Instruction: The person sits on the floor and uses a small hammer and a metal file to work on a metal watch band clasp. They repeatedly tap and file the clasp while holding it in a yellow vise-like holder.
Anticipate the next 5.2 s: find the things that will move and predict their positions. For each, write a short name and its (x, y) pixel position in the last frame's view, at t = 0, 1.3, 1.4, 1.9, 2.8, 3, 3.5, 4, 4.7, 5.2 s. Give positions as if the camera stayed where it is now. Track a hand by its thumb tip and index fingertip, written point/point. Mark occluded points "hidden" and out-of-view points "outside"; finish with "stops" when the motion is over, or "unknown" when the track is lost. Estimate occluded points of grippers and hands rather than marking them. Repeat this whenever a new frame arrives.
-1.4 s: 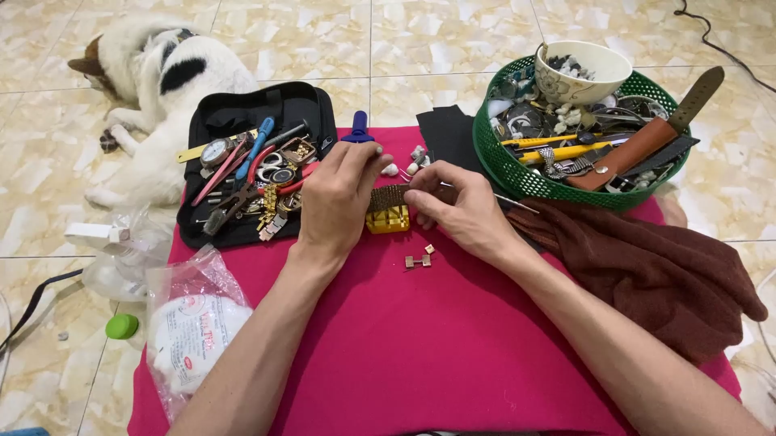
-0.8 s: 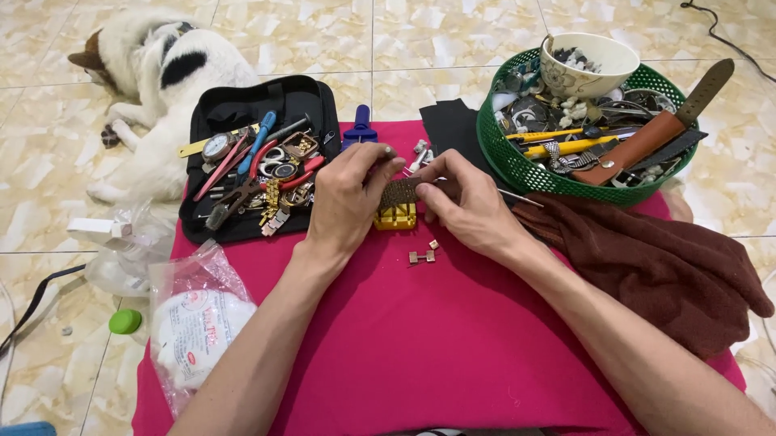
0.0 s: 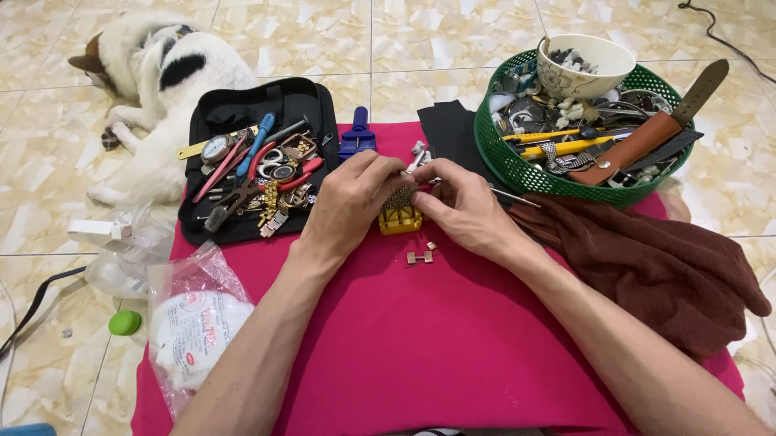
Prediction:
left hand: (406, 175)/(404, 167) (406, 189)/(402, 186) (403, 176)/(399, 178) (413, 174)/(417, 168) (413, 181)/(416, 169) (418, 179)/(419, 170) (416, 174)/(419, 169) (412, 174)/(415, 168) stops
right hand: (422, 198)/(411, 181) (425, 202)/(416, 191) (425, 202)/(416, 191) (426, 201)/(419, 193) (425, 227)/(417, 191) (431, 203)/(423, 194) (424, 204)/(417, 190) stops

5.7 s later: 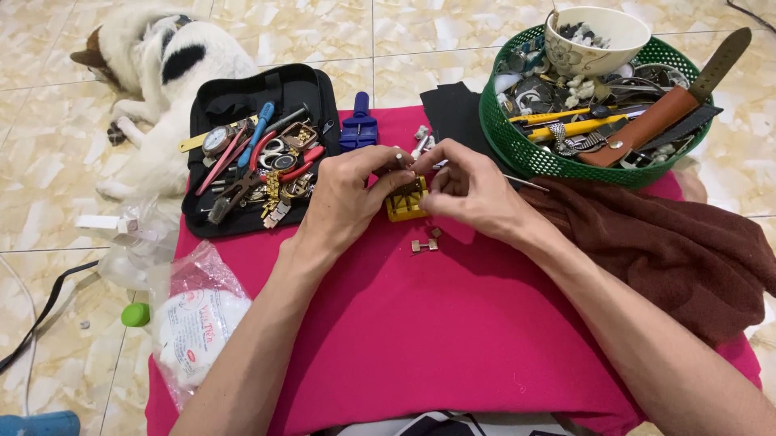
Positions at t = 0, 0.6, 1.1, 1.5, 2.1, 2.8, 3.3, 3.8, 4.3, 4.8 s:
small hammer: (422, 143) (422, 143) (422, 143) (422, 143) (422, 143) (437, 149) (442, 146) (452, 146) (458, 139) (450, 154)
thin metal pin punch: (401, 160) (401, 153) (403, 152) (406, 153) (419, 155) (418, 159) (419, 160) (419, 162) stops
left hand: (410, 171)/(409, 158) (417, 166)/(421, 156) (412, 156)/(420, 152) (413, 160)/(417, 160) (424, 164)/(424, 158) (424, 166)/(422, 164) (423, 171)/(423, 167) stops
right hand: (425, 204)/(418, 167) (429, 184)/(421, 178) (430, 186)/(421, 178) (429, 187)/(421, 179) (435, 187)/(427, 175) (461, 160)/(456, 155) (461, 157)/(452, 145) (478, 153)/(469, 154) (491, 146)/(478, 146) (475, 156)/(468, 155)

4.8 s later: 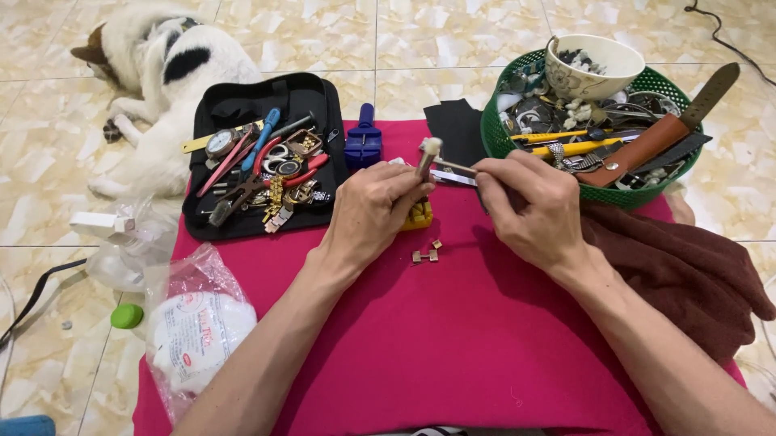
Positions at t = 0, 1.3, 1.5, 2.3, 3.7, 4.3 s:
small hammer: (458, 167) (460, 167) (457, 169) (464, 160) (482, 143) (482, 147)
right hand: (479, 170)/(473, 169) (480, 170)/(473, 170) (480, 172)/(472, 173) (488, 166)/(480, 166) (507, 151)/(496, 149) (507, 155)/(494, 155)

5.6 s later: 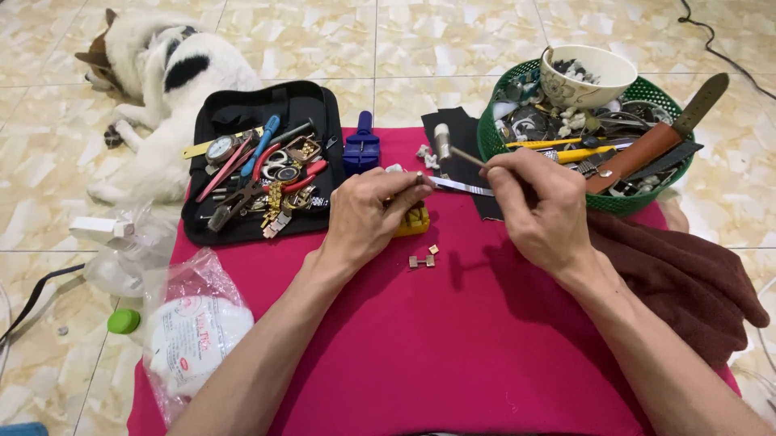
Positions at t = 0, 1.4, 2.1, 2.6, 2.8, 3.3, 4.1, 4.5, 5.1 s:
small hammer: (469, 159) (472, 160) (481, 159) (456, 176) (459, 172) (458, 172) (449, 177) stops
right hand: (496, 163)/(481, 170) (497, 169)/(485, 177) (507, 168)/(493, 177) (481, 183)/(472, 188) (483, 183)/(474, 187) (483, 181)/(474, 184) (471, 184)/(466, 177) (468, 190)/(463, 184) (468, 190)/(462, 183)

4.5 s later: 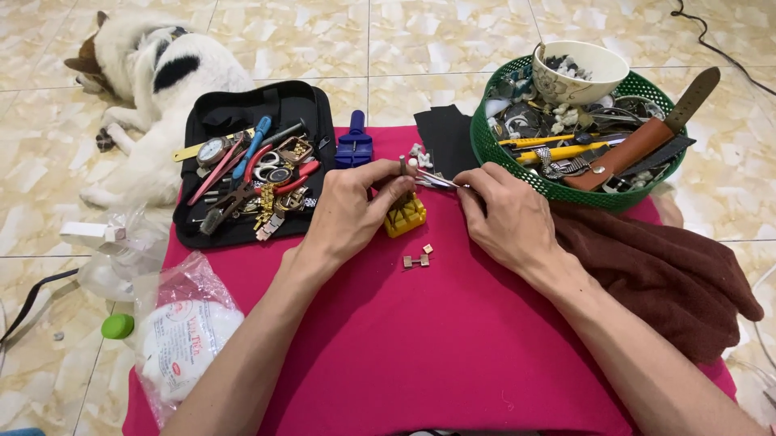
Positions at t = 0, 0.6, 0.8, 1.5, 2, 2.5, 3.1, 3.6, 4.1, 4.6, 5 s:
small hammer: (439, 179) (440, 180) (444, 174) (440, 177) (444, 172) (454, 153) (455, 160) (481, 125) (449, 164) (450, 156) (453, 150)
thin metal pin punch: (403, 167) (414, 179) (411, 176) (411, 178) (413, 182) (408, 175) stops
right hand: (461, 188)/(456, 181) (461, 188)/(456, 181) (465, 181)/(462, 177) (463, 185)/(460, 181) (467, 183)/(462, 178) (489, 164)/(474, 165) (486, 166)/(476, 171) (513, 143)/(500, 143) (480, 171)/(468, 168) (479, 168)/(469, 165) (488, 165)/(473, 169)

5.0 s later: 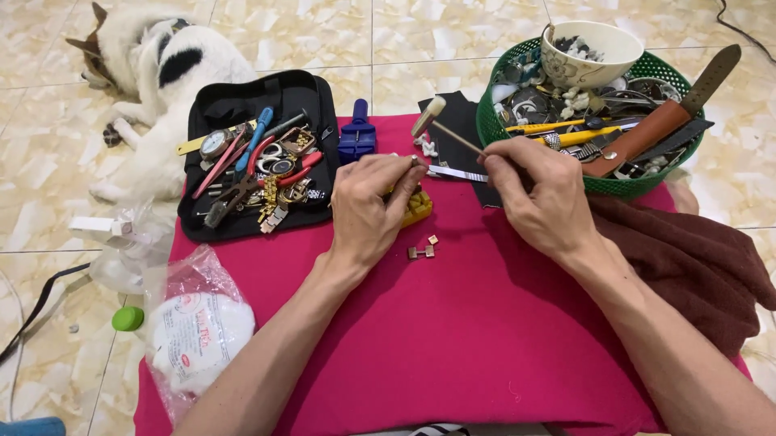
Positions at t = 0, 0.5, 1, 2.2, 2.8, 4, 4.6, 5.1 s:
small hammer: (458, 138) (467, 137) (470, 140) (444, 166) (419, 148) stops
metal watch band: hidden hidden hidden hidden (406, 192) (400, 191) (408, 186) (391, 177)
thin metal pin punch: (413, 163) (412, 163) (413, 163) (412, 165) (411, 166) (412, 169) (399, 155) (369, 136)
left hand: (420, 171)/(421, 165) (416, 173)/(422, 171) (419, 172)/(422, 166) (421, 180)/(418, 166) (416, 180)/(417, 159) (421, 183)/(422, 168) (411, 167)/(415, 157) (387, 145)/(388, 134)
right hand: (494, 153)/(479, 157) (510, 149)/(499, 165) (516, 147)/(503, 166) (477, 180)/(475, 180) (430, 202)/(416, 169) (430, 191)/(423, 174) (417, 214)/(409, 175) (416, 192)/(408, 180)

